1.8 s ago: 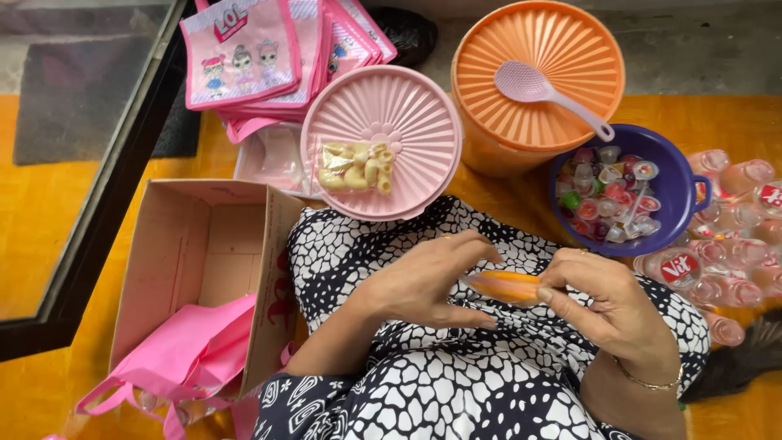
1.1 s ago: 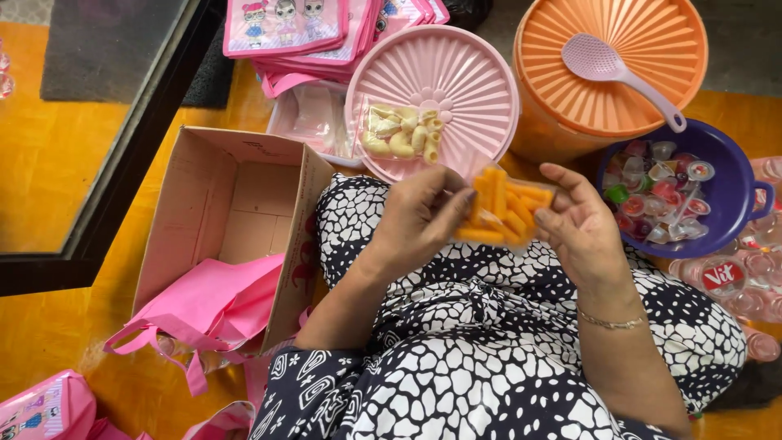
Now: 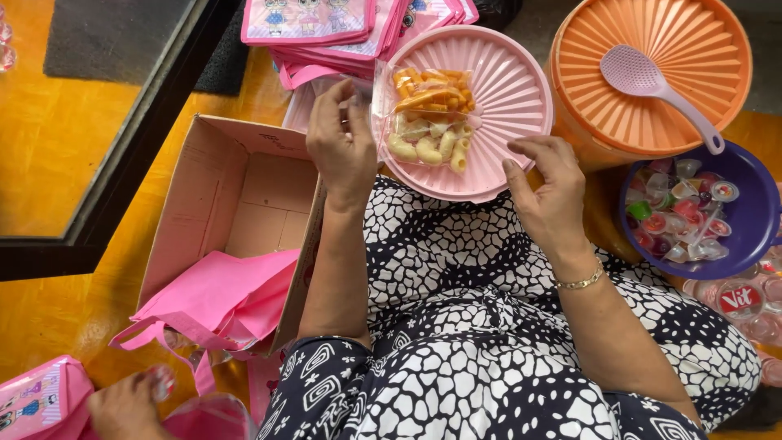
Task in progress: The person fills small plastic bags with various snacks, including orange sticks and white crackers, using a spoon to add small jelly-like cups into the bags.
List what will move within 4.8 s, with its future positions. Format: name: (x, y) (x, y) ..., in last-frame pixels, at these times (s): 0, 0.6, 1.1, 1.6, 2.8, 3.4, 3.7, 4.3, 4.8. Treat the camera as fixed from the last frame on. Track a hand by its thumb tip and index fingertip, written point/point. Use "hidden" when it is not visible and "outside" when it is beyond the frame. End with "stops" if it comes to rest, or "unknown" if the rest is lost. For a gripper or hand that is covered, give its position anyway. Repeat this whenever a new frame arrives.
small clear zip bag: hidden hidden hidden hidden (326, 112) (281, 52) (426, 107) (652, 227) (643, 291)
left hand: (352, 102)/(354, 86) (377, 138)/(354, 115) (347, 119)/(332, 110) (336, 120)/(328, 120) (319, 95)/(313, 92) (281, 54)/(270, 57) (396, 125)/(382, 95) (587, 209)/(577, 194) (640, 302)/(680, 258)
right hand: (505, 161)/(510, 145) (499, 176)/(501, 173) (500, 179)/(502, 179) (497, 177)/(498, 179) (496, 177)/(494, 176) (501, 178)/(499, 175) (504, 199)/(515, 170) (691, 257)/(679, 264) (641, 299)/(675, 318)

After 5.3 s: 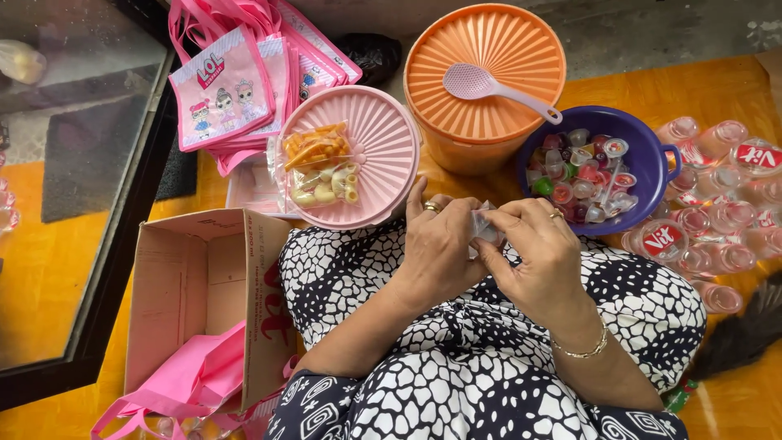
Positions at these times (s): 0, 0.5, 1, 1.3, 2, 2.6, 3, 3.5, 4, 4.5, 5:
small clear zip bag: (481, 229) (471, 228) (475, 231) (478, 237) (466, 249) (486, 248) (492, 248) (498, 250) (489, 249) (478, 247) (473, 247)
pale pink plastic spoon: (492, 87) (492, 87) (492, 87) (492, 87) (493, 89) (637, 163) (587, 190) (590, 193) (583, 192) (593, 198) (582, 203)
left hand: (490, 237)/(479, 208) (480, 246)/(467, 211) (483, 255)/(471, 198) (488, 255)/(480, 215) (486, 270)/(462, 234) (497, 267)/(487, 242) (507, 265)/(496, 242) (512, 270)/(500, 245) (503, 271)/(494, 246) (495, 262)/(486, 244) (487, 267)/(480, 244)
right hand: (477, 234)/(483, 216) (471, 243)/(481, 238) (478, 233)/(488, 243) (463, 258)/(474, 259) (522, 115)/(530, 114) (672, 197)/(669, 185) (631, 216)/(610, 201) (607, 211)/(607, 203) (602, 212)/(600, 206) (615, 214)/(616, 207) (600, 221)/(603, 216)

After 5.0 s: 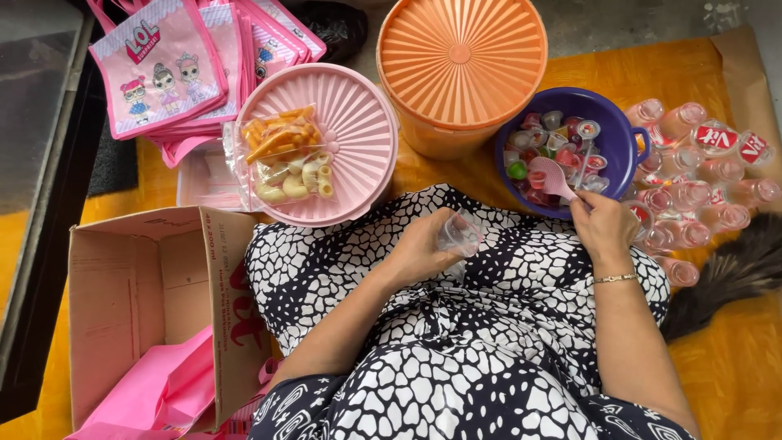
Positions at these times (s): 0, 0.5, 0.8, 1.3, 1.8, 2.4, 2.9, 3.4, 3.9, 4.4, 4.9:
small clear zip bag: (459, 236) (472, 230) (489, 219) (494, 219) (489, 219) (488, 218) (493, 206) (490, 197) (495, 243) (492, 228) (487, 231)
pale pink plastic spoon: (557, 183) (562, 180) (577, 178) (571, 170) (546, 180) (556, 177) (571, 191) (539, 188) (503, 204) (527, 196) (522, 200)
green jelly cup: (517, 171) (517, 171) (517, 171) (517, 171) (531, 170) (536, 158) (540, 174) (482, 209) (475, 224) (467, 241) (484, 242)
left hand: (475, 256)/(466, 233) (488, 251)/(474, 213) (497, 234)/(491, 194) (502, 235)/(493, 202) (498, 236)/(486, 201) (497, 234)/(485, 203) (501, 222)/(492, 191) (510, 211)/(494, 188) (530, 230)/(516, 187) (488, 231)/(487, 220) (477, 240)/(476, 231)
right hand: (574, 201)/(576, 195) (581, 197)/(583, 194) (598, 200)/(599, 193) (586, 193)/(587, 187) (559, 194)/(558, 192) (578, 196)/(574, 193) (599, 206)/(594, 206) (572, 208)/(573, 210) (518, 222)/(513, 211) (532, 216)/(535, 216) (521, 217)/(526, 216)

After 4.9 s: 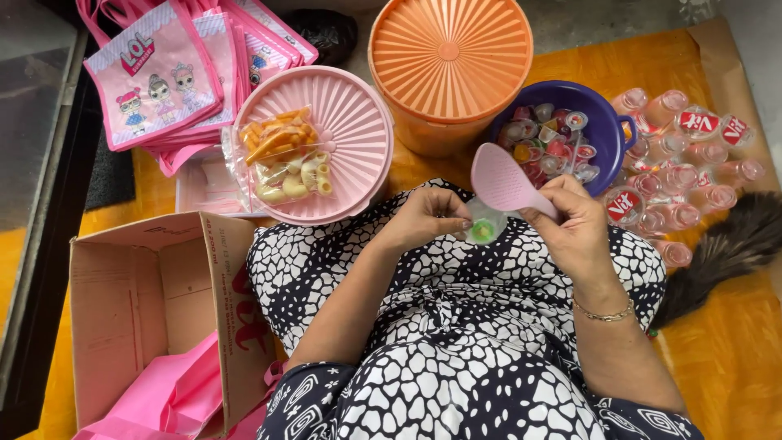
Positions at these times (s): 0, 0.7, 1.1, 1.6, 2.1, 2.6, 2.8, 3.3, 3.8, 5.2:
small clear zip bag: (484, 222) (479, 203) (471, 210) (473, 212) (475, 208) (503, 198) (506, 188) (505, 182) (496, 177) (497, 164)
pale pink plastic spoon: (516, 189) (474, 223) (583, 179) (545, 183) (545, 181) (583, 170) (585, 165) (569, 157) (555, 137) (529, 153)
green jelly cup: (481, 230) (475, 237) (472, 241) (475, 240) (478, 239) (496, 225) hidden hidden hidden (514, 145)
red jelly cup: hidden (536, 181) (536, 181) (525, 182) (522, 176) (572, 171) (592, 164) (534, 160) (487, 180) hidden
left hand: (475, 232)/(473, 224) (488, 237)/(479, 207) (488, 230)/(469, 199) (487, 228)/(473, 193) (495, 228)/(477, 188) (505, 218)/(504, 186) (511, 207)/(504, 175) (521, 202)/(506, 163) (514, 198)/(493, 163) (505, 157)/(501, 144)
right hand: (516, 207)/(520, 206) (479, 236)/(479, 224) (600, 197)/(605, 192) (561, 191)/(555, 185) (565, 186)/(563, 180) (609, 181)/(607, 168) (620, 172)/(615, 160) (600, 158)/(595, 147) (569, 162)/(594, 128) (496, 190)/(507, 161)

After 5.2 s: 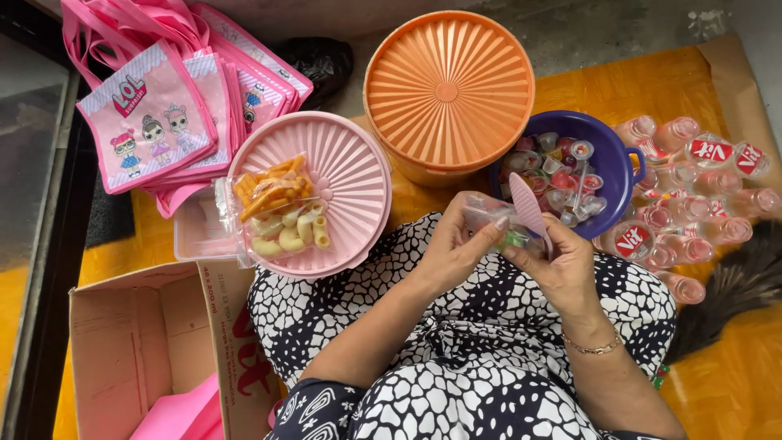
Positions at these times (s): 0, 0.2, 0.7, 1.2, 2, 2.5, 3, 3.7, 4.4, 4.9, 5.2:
small clear zip bag: (497, 224) (505, 232) (505, 254) (492, 258) (523, 269) (498, 259) (507, 250) (503, 291) (483, 322) (479, 321) (483, 314)
pale pink plastic spoon: (530, 210) (541, 210) (555, 238) (532, 243) (580, 261) (537, 265) (541, 289) (564, 282) (500, 285) (486, 280) (470, 289)
green jelly cup: (513, 240) (515, 244) (528, 277) (524, 283) (543, 329) (526, 314) (512, 303) (492, 319) (477, 328) (474, 328) hidden
red jelly cup: hidden hidden (503, 266) (488, 279) (520, 318) hidden hidden (479, 298) hidden hidden hidden
left hand: (505, 221)/(501, 204) (507, 226)/(504, 213) (519, 272)/(511, 244) (526, 283)/(521, 263) (538, 295)/(557, 265) (532, 278)/(559, 290) (510, 276)/(527, 255) (502, 318)/(517, 298) (489, 319)/(501, 279) (489, 315)/(502, 289) (496, 342)/(491, 270)
right hand: (497, 247)/(508, 217) (503, 250)/(514, 223) (508, 280)/(516, 257) (509, 280)/(512, 257) (529, 279)/(539, 265) (502, 286)/(516, 281) (518, 297)/(529, 280) (537, 293)/(559, 256) (523, 291)/(530, 287) (511, 287)/(509, 283) (497, 302)/(496, 300)

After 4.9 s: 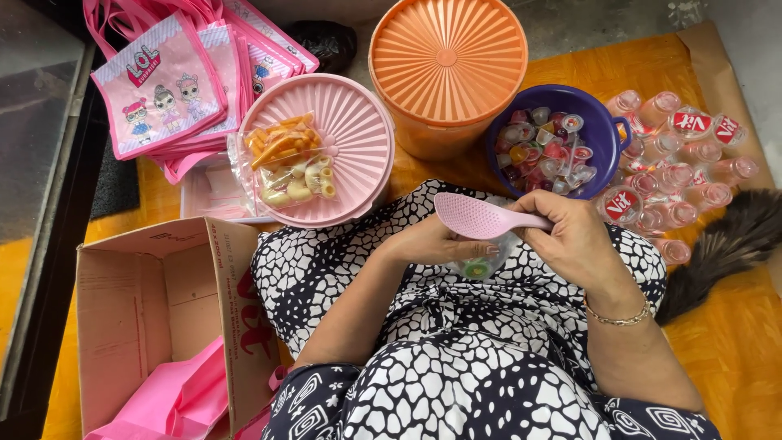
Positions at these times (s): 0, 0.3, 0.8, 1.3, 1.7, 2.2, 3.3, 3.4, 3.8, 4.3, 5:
small clear zip bag: (481, 259) (485, 250) (469, 268) (480, 241) (489, 221) (474, 215) (468, 214) (464, 213) (454, 203) (464, 215) (467, 221)
pale pink plastic spoon: (487, 218) (473, 223) (474, 242) (469, 234) (467, 246) (490, 253) (543, 145) (537, 152) (539, 177) (561, 175) (525, 165)
green jelly cup: (477, 269) hidden hidden hidden hidden hidden (448, 222) (448, 222) (441, 217) (449, 238) (452, 244)
yellow jelly cup: (518, 154) (518, 154) (518, 154) (518, 154) (518, 154) (518, 154) (518, 154) (518, 154) (518, 162) (536, 163) hidden
left hand: (490, 253)/(502, 233) (497, 277)/(492, 215) (454, 297)/(495, 274) (487, 269)/(491, 234) (468, 264)/(483, 238) (467, 281)/(482, 258) (482, 251)/(482, 221) (483, 252)/(483, 218) (475, 222)/(474, 197) (480, 215)/(485, 212) (484, 224)/(488, 223)
right hand: (512, 223)/(510, 219) (498, 234)/(498, 232) (489, 239)/(492, 246) (482, 255)/(486, 239) (491, 245)/(474, 232) (505, 259)/(502, 232) (565, 157)/(556, 152) (555, 168)/(550, 157) (562, 190)/(558, 179) (576, 194)/(577, 182) (541, 182)/(539, 172)

